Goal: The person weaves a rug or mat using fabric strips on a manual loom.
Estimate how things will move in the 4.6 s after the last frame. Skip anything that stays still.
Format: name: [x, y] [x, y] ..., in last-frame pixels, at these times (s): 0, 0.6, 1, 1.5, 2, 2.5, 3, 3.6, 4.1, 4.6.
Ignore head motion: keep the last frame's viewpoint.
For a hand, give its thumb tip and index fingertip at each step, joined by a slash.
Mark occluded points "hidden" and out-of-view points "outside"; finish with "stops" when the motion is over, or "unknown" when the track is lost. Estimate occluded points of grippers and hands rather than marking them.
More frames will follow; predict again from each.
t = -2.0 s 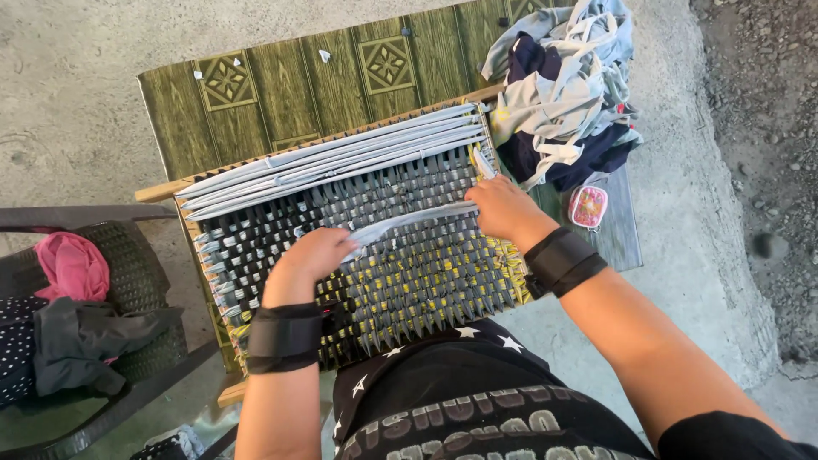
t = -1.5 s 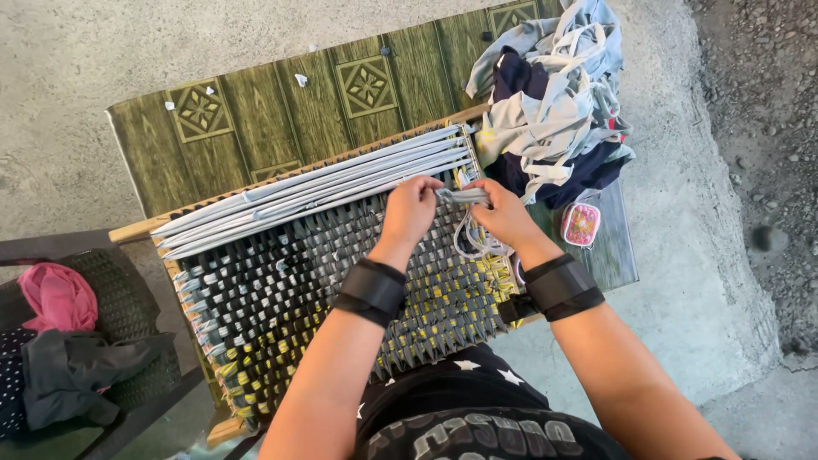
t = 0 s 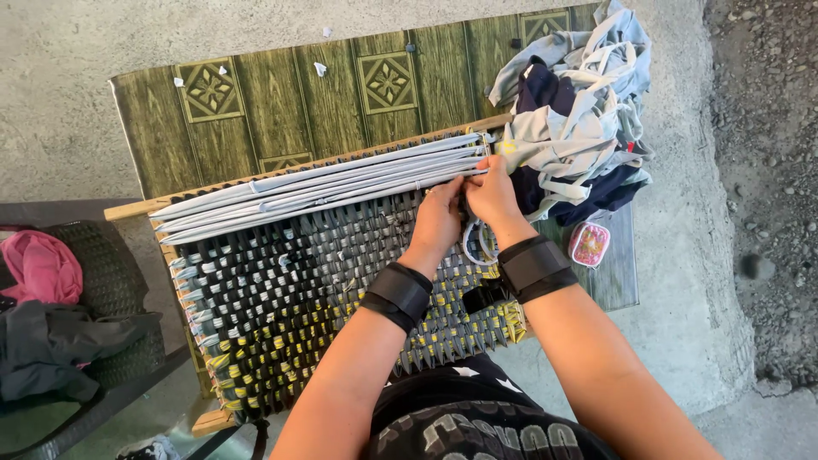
light gray fabric strip: [473, 243] [479, 237] [411, 195] [302, 256] [330, 254] [334, 257] [388, 241] [397, 246] [423, 259] [471, 235]
left hand: [454, 202]/[465, 179] [460, 191]/[459, 178] [320, 189]/[335, 186] [144, 277]/[125, 280] [147, 297]/[133, 304] [152, 281]/[226, 256] [327, 267]/[331, 256] [331, 314]/[337, 314] [399, 244]/[402, 241] [458, 210]/[465, 212]
right hand: [465, 181]/[482, 166] [473, 179]/[480, 170] [503, 201]/[495, 159] [446, 201]/[446, 196] [466, 213]/[467, 206] [442, 204]/[442, 201] [489, 199]/[488, 185] [479, 194]/[467, 188] [457, 230]/[471, 237] [474, 219]/[463, 210]

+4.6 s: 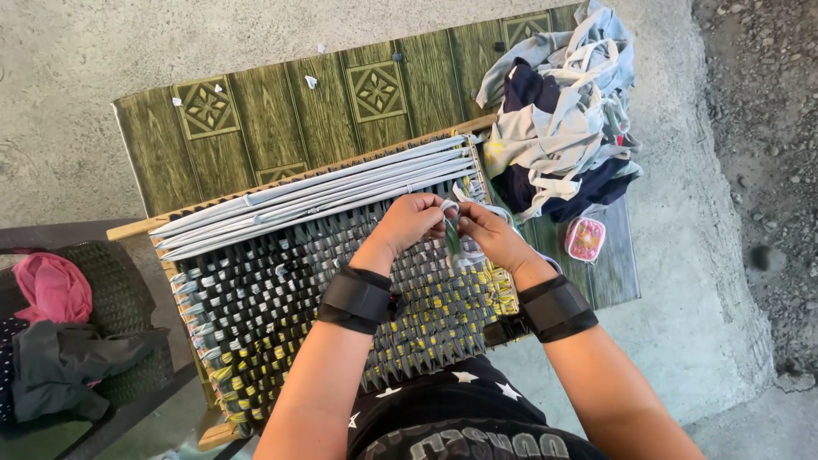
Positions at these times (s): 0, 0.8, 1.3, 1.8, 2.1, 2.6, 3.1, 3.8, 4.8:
light gray fabric strip: [458, 236] [454, 224] [460, 237] [349, 238] [321, 263] [355, 243] [373, 251] [399, 240] [451, 235]
left hand: [443, 213]/[450, 215] [438, 197]/[434, 199] [433, 201]/[426, 188] [200, 260]/[204, 252] [179, 280]/[164, 295] [266, 275]/[264, 280] [315, 305]/[310, 303] [372, 287]/[374, 288] [424, 203]/[421, 191]
right hand: [459, 221]/[448, 212] [448, 191]/[453, 189] [447, 201]/[443, 199] [467, 207]/[456, 191] [459, 196]/[457, 191] [458, 184]/[456, 180] [452, 186]/[453, 186] [391, 271]/[393, 259] [441, 197]/[443, 186]

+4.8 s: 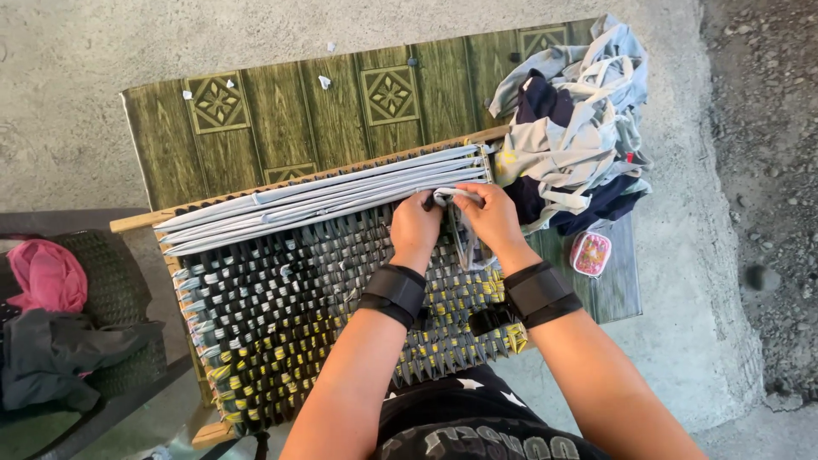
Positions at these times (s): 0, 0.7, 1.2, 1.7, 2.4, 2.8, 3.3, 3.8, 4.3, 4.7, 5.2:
light gray fabric strip: [463, 236] [457, 237] [460, 247] [461, 242] [339, 249] [309, 250] [320, 246] [347, 239] [342, 235] [360, 275] [417, 264]
left hand: [437, 203]/[435, 190] [440, 203]/[432, 197] [434, 208]/[436, 193] [424, 200]/[417, 196] [180, 276]/[178, 278] [364, 233]/[374, 225] [417, 218]/[411, 206] [437, 251]/[431, 250] [409, 232]/[402, 228] [416, 273]/[411, 272] [385, 282]/[393, 274]
right hand: [456, 198]/[458, 187] [453, 190]/[459, 186] [448, 194]/[448, 188] [454, 196]/[450, 189] [456, 200]/[457, 194] [455, 202]/[450, 196] [459, 192]/[454, 185] [454, 190]/[455, 188] [486, 185]/[475, 178] [466, 229]/[453, 195] [445, 245]/[464, 250]

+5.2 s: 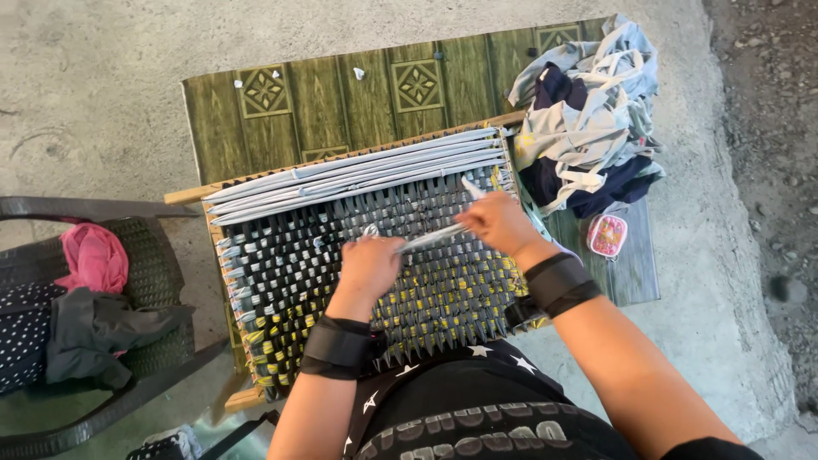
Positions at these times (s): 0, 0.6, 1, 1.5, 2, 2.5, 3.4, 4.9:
light gray fabric strip: [431, 238] [473, 193] [484, 220] [461, 226] [467, 225] [386, 193] [394, 237] [465, 195]
left hand: [401, 254]/[408, 249] [442, 209]/[439, 190] [443, 184]/[446, 175] [443, 193]/[439, 195] [454, 193]/[441, 181] [314, 204]/[317, 202] [350, 279]/[346, 272] [447, 210]/[445, 201]
right hand: [458, 219]/[476, 224] [443, 201]/[434, 187] [484, 188]/[482, 181] [454, 180]/[458, 176] [458, 188]/[457, 193] [484, 174]/[475, 166] [444, 181]/[453, 182] [440, 208]/[437, 190]

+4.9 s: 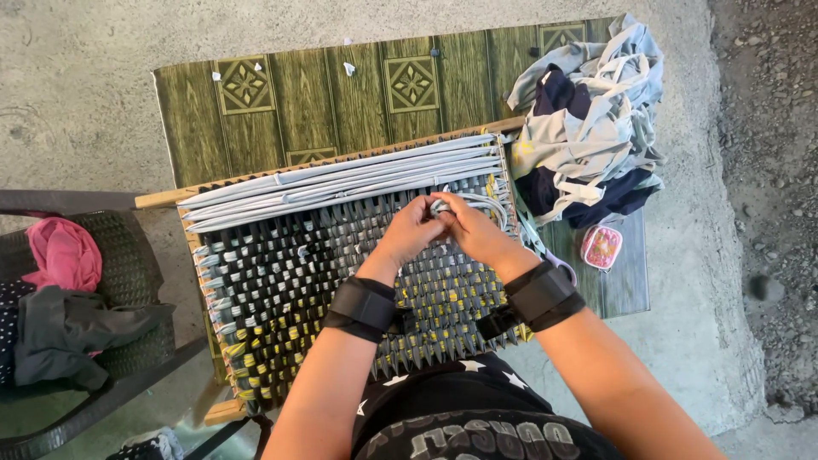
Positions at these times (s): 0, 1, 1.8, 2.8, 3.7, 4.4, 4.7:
light gray fabric strip: [467, 202] [445, 186] [466, 227] [291, 252] [332, 250] [387, 222] [446, 225]
left hand: [447, 217]/[446, 207] [433, 198]/[429, 188] [436, 200]/[427, 185] [163, 276]/[154, 267] [202, 263]/[152, 258] [381, 235]/[389, 226] [406, 213]/[411, 208]
right hand: [441, 215]/[437, 196] [443, 182]/[446, 181] [442, 186]/[442, 195] [459, 193]/[448, 190] [463, 197]/[458, 188] [401, 218]/[380, 210] [477, 196]/[474, 195]

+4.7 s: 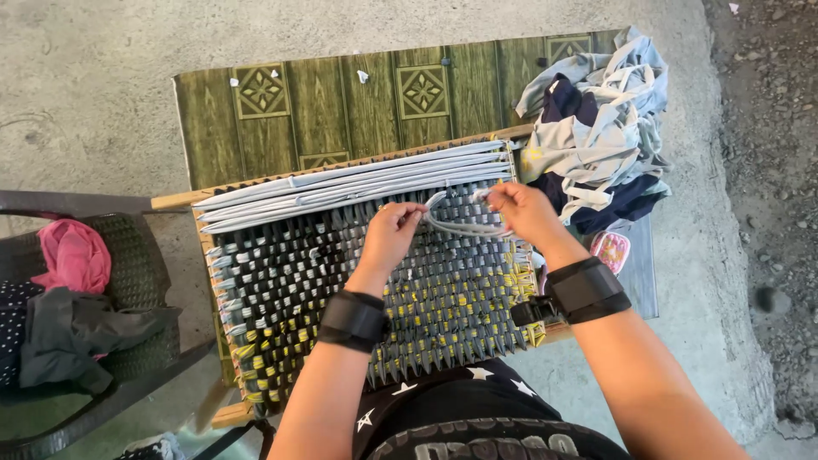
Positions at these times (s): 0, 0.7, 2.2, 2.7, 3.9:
light gray fabric strip: [458, 227] [445, 189] [345, 241] [384, 227] [381, 225]
left hand: [420, 214]/[424, 209] [439, 197]/[433, 195] [215, 237]/[213, 244] [348, 249]/[345, 246] [318, 241]/[321, 251]
right hand: [489, 200]/[485, 198] [446, 189]/[450, 186] [461, 195]/[457, 191] [456, 191]/[459, 189] [475, 187]/[464, 185]

